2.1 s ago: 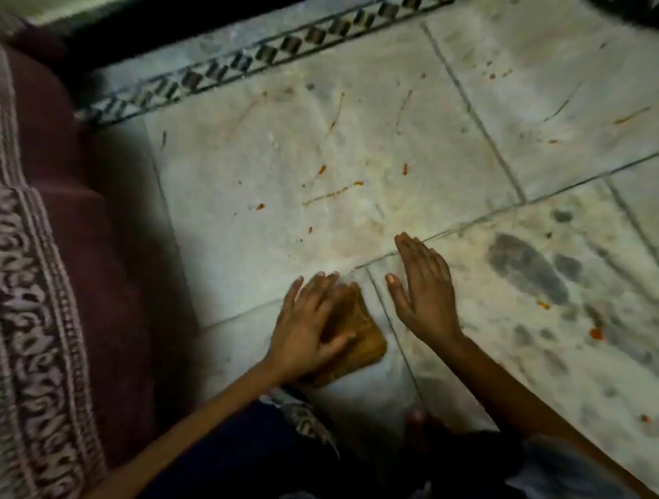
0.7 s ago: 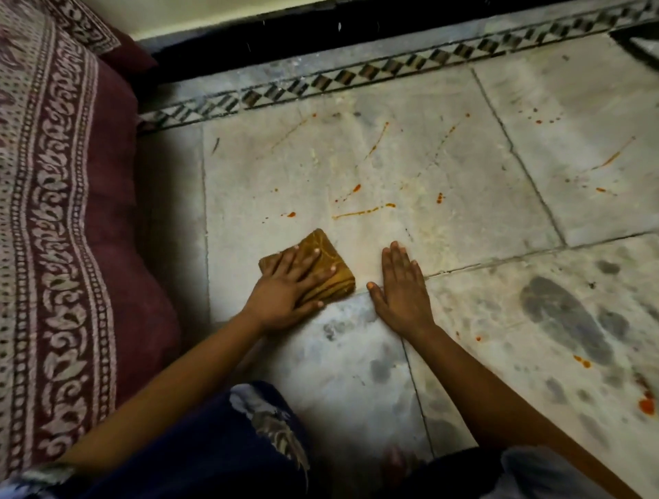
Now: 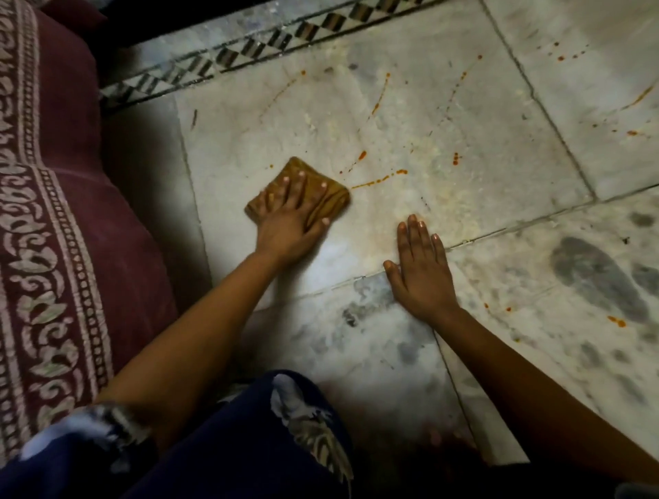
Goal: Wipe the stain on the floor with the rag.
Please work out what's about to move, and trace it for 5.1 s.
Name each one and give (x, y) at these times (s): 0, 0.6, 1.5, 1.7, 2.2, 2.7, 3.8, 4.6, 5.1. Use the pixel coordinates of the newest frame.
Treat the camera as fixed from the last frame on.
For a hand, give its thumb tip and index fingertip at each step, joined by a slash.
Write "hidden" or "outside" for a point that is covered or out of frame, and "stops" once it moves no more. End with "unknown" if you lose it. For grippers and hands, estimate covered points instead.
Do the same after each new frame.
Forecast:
mustard-brown patterned rag: (297, 200) (283, 180) (239, 179) (284, 177) (281, 164) (257, 123) (296, 83) (261, 95) (312, 106)
left hand: (327, 219)/(321, 184) (312, 198)/(306, 166) (267, 193)/(262, 162) (311, 198)/(309, 164) (304, 183)/(302, 151) (287, 135)/(275, 110) (320, 96)/(318, 72) (288, 103)/(279, 79) (338, 114)/(330, 89)
right hand: (387, 259)/(405, 223) (371, 251)/(394, 211) (369, 250)/(394, 208) (379, 249)/(404, 208) (379, 212)/(410, 179) (382, 208)/(413, 178) (382, 202)/(416, 177) (382, 204)/(416, 175) (451, 192)/(489, 167)

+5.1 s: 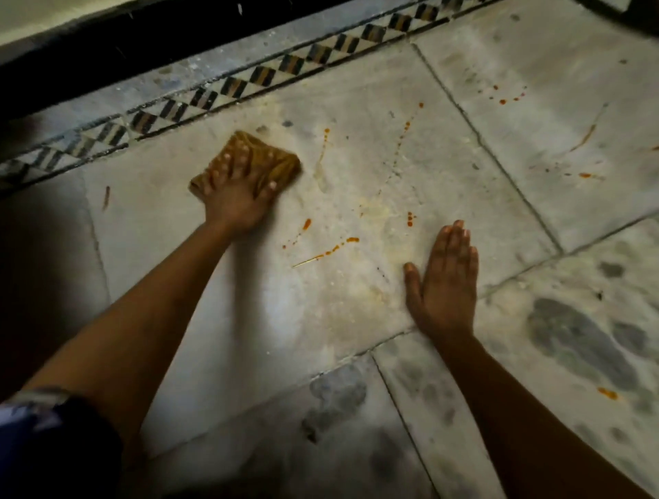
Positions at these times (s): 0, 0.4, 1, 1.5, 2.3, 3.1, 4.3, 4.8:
mustard-brown patterned rag: (245, 173) (305, 174) (292, 150) (358, 146) (382, 88) (419, 199) (400, 154) (361, 181)
left hand: (276, 180)/(266, 152) (326, 200)/(327, 166) (319, 169)/(312, 136) (380, 172)/(383, 141) (416, 96)/(401, 71) (443, 229)/(451, 193) (429, 176)/(428, 145) (380, 203)/(387, 172)
right hand: (410, 261)/(448, 228) (418, 254)/(452, 221) (417, 254)/(446, 221) (417, 257)/(444, 224) (416, 257)/(444, 223) (463, 256)/(501, 237) (469, 267)/(509, 243) (416, 286)/(448, 254)

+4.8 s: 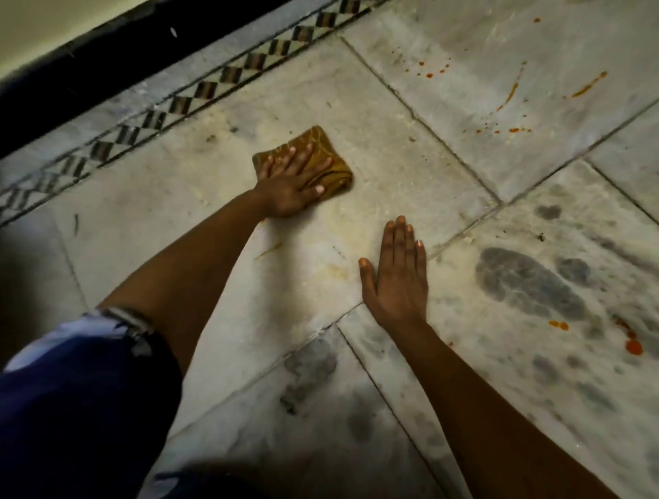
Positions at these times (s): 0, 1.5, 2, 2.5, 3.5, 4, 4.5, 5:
mustard-brown patterned rag: (304, 170) (231, 206) (200, 223) (196, 184) (300, 242) (344, 172) (418, 75) (419, 85)
left hand: (325, 187)/(328, 157) (261, 222)/(254, 193) (232, 235)/(224, 209) (223, 196)/(214, 170) (309, 253)/(320, 224) (351, 150)/(352, 129) (415, 69)/(414, 43) (448, 86)/(441, 62)
right hand: (365, 256)/(393, 223) (355, 265)/(380, 229) (355, 264)/(381, 228) (381, 240)/(404, 206) (391, 244)/(411, 207) (476, 228)/(490, 201) (528, 174)/(560, 137) (506, 149)/(548, 133)

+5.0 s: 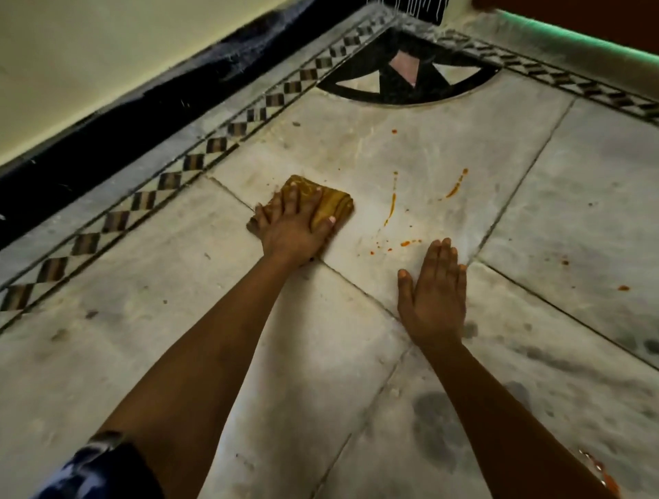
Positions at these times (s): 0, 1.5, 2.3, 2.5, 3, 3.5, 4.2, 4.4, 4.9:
mustard-brown patterned rag: (302, 214) (285, 171) (346, 171) (323, 158) (337, 135) (375, 127) (450, 163) (437, 170) (387, 142)
left hand: (330, 213)/(318, 188) (312, 180)/(303, 154) (373, 185)/(368, 158) (350, 166)/(338, 144) (361, 144)/(353, 124) (398, 133)/(394, 114) (468, 182)/(476, 161) (456, 185)/(462, 164) (409, 156)/(409, 133)
right hand: (403, 270)/(438, 242) (400, 267)/(439, 245) (399, 268)/(434, 248) (433, 231)/(471, 214) (435, 229)/(472, 210) (434, 228)/(472, 209) (437, 225)/(473, 209) stops

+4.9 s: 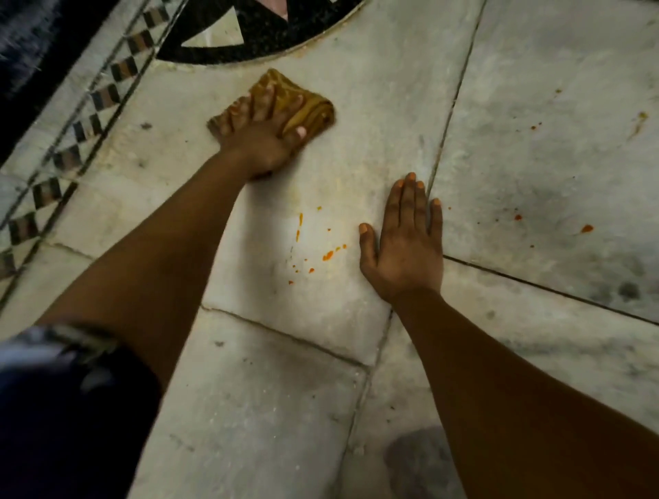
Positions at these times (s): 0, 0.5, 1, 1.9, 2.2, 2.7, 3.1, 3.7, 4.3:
mustard-brown patterned rag: (272, 116) (245, 148) (220, 219) (256, 282) (220, 202) (167, 178) (260, 224) (283, 279) outside
left hand: (305, 128)/(296, 93) (285, 155)/(270, 120) (261, 222)/(242, 185) (296, 309)/(277, 251) (268, 202)/(238, 167) (210, 169)/(182, 141) (278, 260)/(281, 221) (290, 278)/(287, 236) outside
right hand: (366, 222)/(403, 180) (367, 223)/(404, 178) (367, 281)/(400, 236) (368, 277)/(402, 232) (366, 278)/(402, 232) (366, 278)/(402, 233) (364, 277)/(398, 232) (386, 298)/(415, 249) outside

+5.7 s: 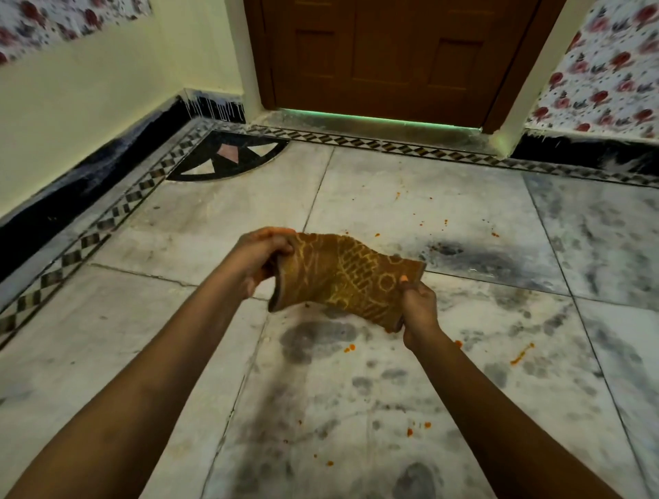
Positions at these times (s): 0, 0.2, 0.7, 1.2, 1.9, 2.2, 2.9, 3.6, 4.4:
mustard-brown patterned rag: (345, 278) (333, 258) (377, 288) (324, 292) (334, 281) (340, 294) (314, 219) (337, 231) (320, 216)
left hand: (290, 249)/(297, 234) (303, 205)/(295, 184) (408, 253)/(417, 232) (311, 245)/(308, 231) (314, 278)/(323, 267) (320, 268)/(334, 275) (316, 209)/(308, 191) (363, 234)/(357, 216) (341, 213)/(332, 200)
right hand: (403, 275)/(393, 275) (404, 286)/(392, 286) (379, 272)/(358, 266) (367, 257)/(334, 266) (376, 259)/(342, 277) (361, 270)/(350, 285) (409, 274)/(426, 265) (419, 266)/(445, 257) (419, 267)/(445, 258)

